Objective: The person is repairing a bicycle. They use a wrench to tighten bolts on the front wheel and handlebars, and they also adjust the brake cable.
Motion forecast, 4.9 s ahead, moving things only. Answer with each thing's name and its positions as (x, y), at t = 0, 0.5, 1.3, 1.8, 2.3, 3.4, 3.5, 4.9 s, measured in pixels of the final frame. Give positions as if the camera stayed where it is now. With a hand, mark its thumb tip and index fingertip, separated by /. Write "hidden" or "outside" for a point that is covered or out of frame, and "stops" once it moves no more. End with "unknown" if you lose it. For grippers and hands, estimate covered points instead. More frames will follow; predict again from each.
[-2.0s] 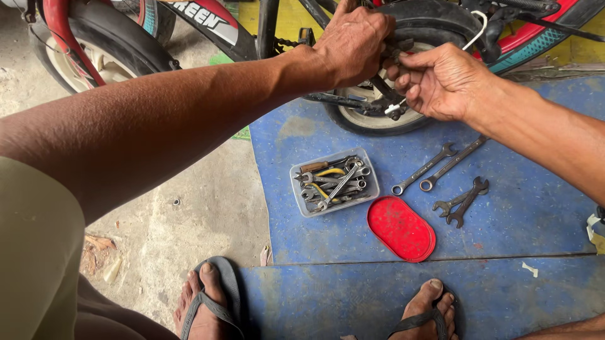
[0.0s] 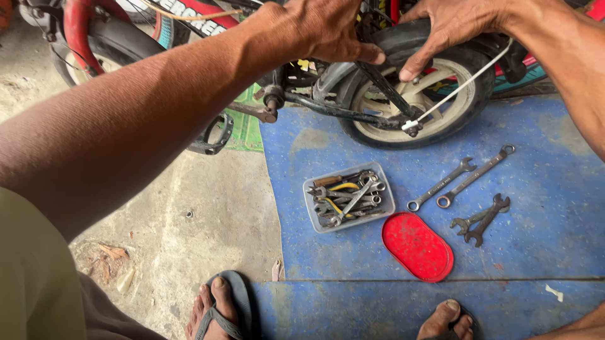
left hand: (379, 63)/(366, 6) (374, 54)/(360, 2) (380, 36)/outside (387, 26)/(376, 1) (387, 20)/outside (377, 15)/outside (381, 15)/outside unknown
right hand: (411, 83)/(412, 38) (423, 81)/(418, 16) (420, 65)/(416, 1) (422, 53)/outside (417, 47)/outside (405, 42)/(404, 3) (406, 42)/(406, 4) outside

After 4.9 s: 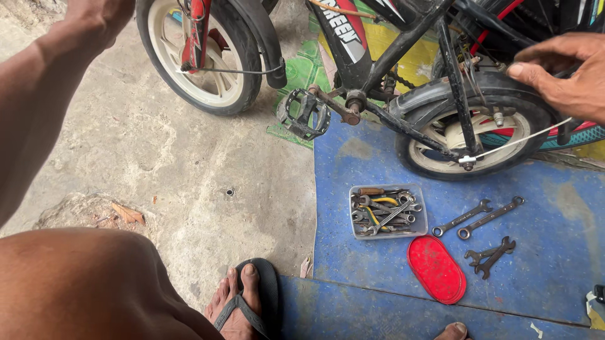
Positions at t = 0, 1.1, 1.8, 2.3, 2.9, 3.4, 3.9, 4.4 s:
small silver combination wrench: (389, 217) (375, 203) (431, 161) (507, 70) (517, 96) outside hidden hidden
right hand: (508, 75)/(517, 61) (391, 218)/(386, 212) (424, 176)/(418, 169) (446, 110)/(429, 116) (473, 126)/(482, 126) outside/(599, 206) outside outside

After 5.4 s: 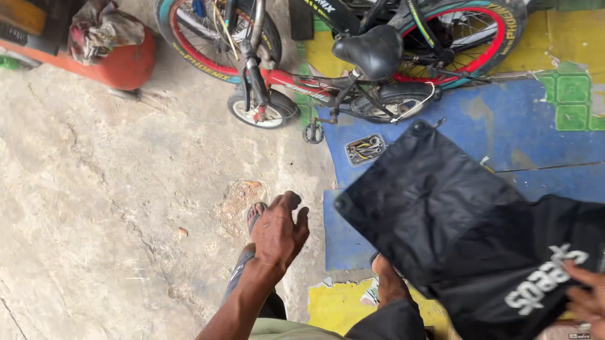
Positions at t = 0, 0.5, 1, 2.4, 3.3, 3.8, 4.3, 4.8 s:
small silver combination wrench: hidden hidden (391, 286) (329, 148) hidden hidden hidden hidden
black folding chair: (444, 217) (316, 230) (310, 240) (304, 188) (307, 203) (306, 201) (300, 197) (295, 224)
left hand: (304, 212)/(296, 205) (259, 210)/(254, 205) (256, 217)/(249, 213) (281, 140)/(272, 125) (289, 191)/(285, 191) (288, 188)/(287, 188) (280, 186)/(279, 185) (276, 210)/(275, 207)
right hand: (548, 258)/(553, 262) (351, 277)/(351, 285) (381, 282)/(365, 291) (319, 152)/(325, 141) (331, 174)/(341, 186) (333, 172)/(340, 187) (326, 175)/(337, 192) (327, 202)/(339, 220)

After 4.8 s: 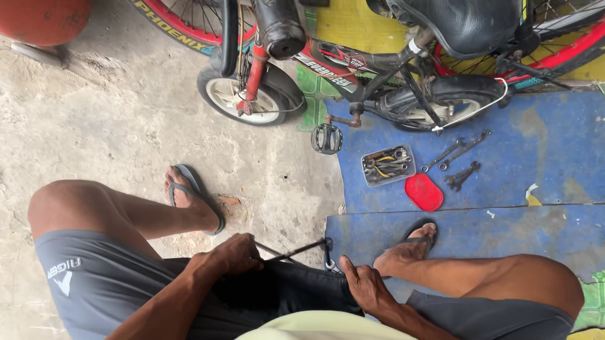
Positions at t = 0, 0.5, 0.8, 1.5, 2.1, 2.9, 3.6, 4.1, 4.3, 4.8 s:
small silver combination wrench: hidden hidden (337, 159) (301, 79) (273, 93) (262, 77) (255, 96) (262, 98) (261, 86) (271, 78)
black folding chair: (288, 288) (298, 288) (293, 253) stops
left hand: (259, 266)/(258, 260) (275, 284)/(261, 280) (277, 164)/(270, 161) (235, 46)/(228, 29) (243, 57)/(246, 57) (254, 46)/(248, 40) (243, 45)/(248, 37) (247, 39)/(251, 37) (250, 43)/(254, 44) (252, 55)/(251, 60)
right hand: (343, 258)/(357, 285) (344, 255)/(361, 270) (344, 164)/(340, 167) (307, 77)/(309, 75) (262, 74)/(259, 75) (257, 57)/(259, 58) (252, 72)/(250, 71) (259, 74)/(256, 74) (258, 63)/(256, 67) (263, 64)/(265, 69)

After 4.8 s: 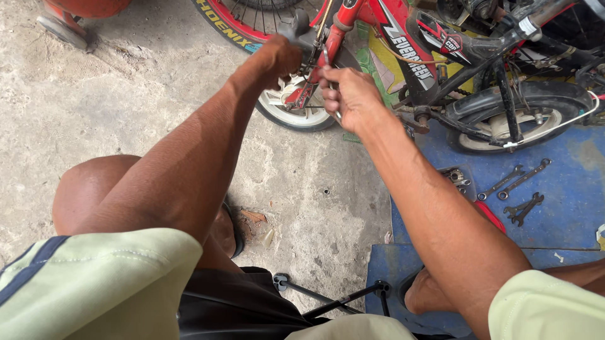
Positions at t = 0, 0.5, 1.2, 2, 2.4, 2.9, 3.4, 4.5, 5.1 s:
small silver combination wrench: (331, 83) (335, 76) (334, 74) (325, 77) (327, 77) (331, 78) (334, 85) (327, 81) (339, 106)
left hand: (308, 60)/(304, 67) (300, 79)/(307, 87) (298, 76)/(306, 87) (308, 82)/(288, 71) (295, 76)/(288, 64) (299, 73)/(302, 74) (304, 74)/(294, 73) (305, 69)/(303, 72) (304, 71)/(301, 73)
right hand: (326, 66)/(326, 73) (320, 78)/(319, 76) (318, 81)/(317, 80) (309, 77)/(310, 81) (315, 81)/(314, 80) (315, 76)/(312, 76) (325, 84)/(325, 91) (314, 79)/(319, 75) (316, 102)/(320, 104)

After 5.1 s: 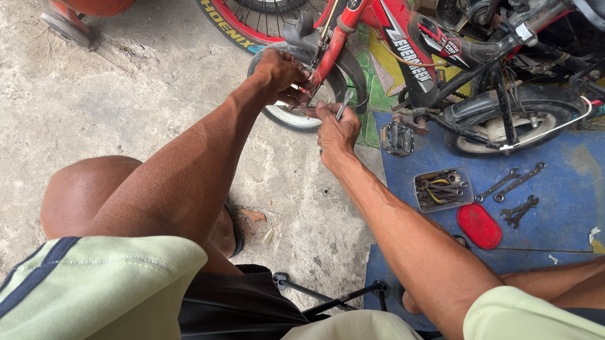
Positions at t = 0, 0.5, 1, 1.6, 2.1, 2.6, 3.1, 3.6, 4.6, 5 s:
small silver combination wrench: (341, 109) (346, 98) (332, 88) (340, 83) (350, 63) (357, 58) (379, 100) (384, 203) (332, 108) (330, 99)
left hand: (308, 74)/(305, 75) (302, 89)/(308, 88) (302, 85)/(305, 89) (305, 91)/(305, 87) (306, 95)/(309, 94) (313, 80)/(315, 84) (307, 83)/(308, 87) (303, 92)/(314, 66) (317, 88)/(332, 63) (316, 89)/(324, 61)
right hand: (319, 104)/(323, 106) (322, 93)/(324, 94) (313, 96)/(313, 90) (322, 76)/(319, 75) (335, 59)/(329, 57) (339, 52)/(331, 55) (373, 78)/(366, 83) (393, 180)/(379, 186) (329, 93)/(324, 94) (327, 82)/(322, 85)

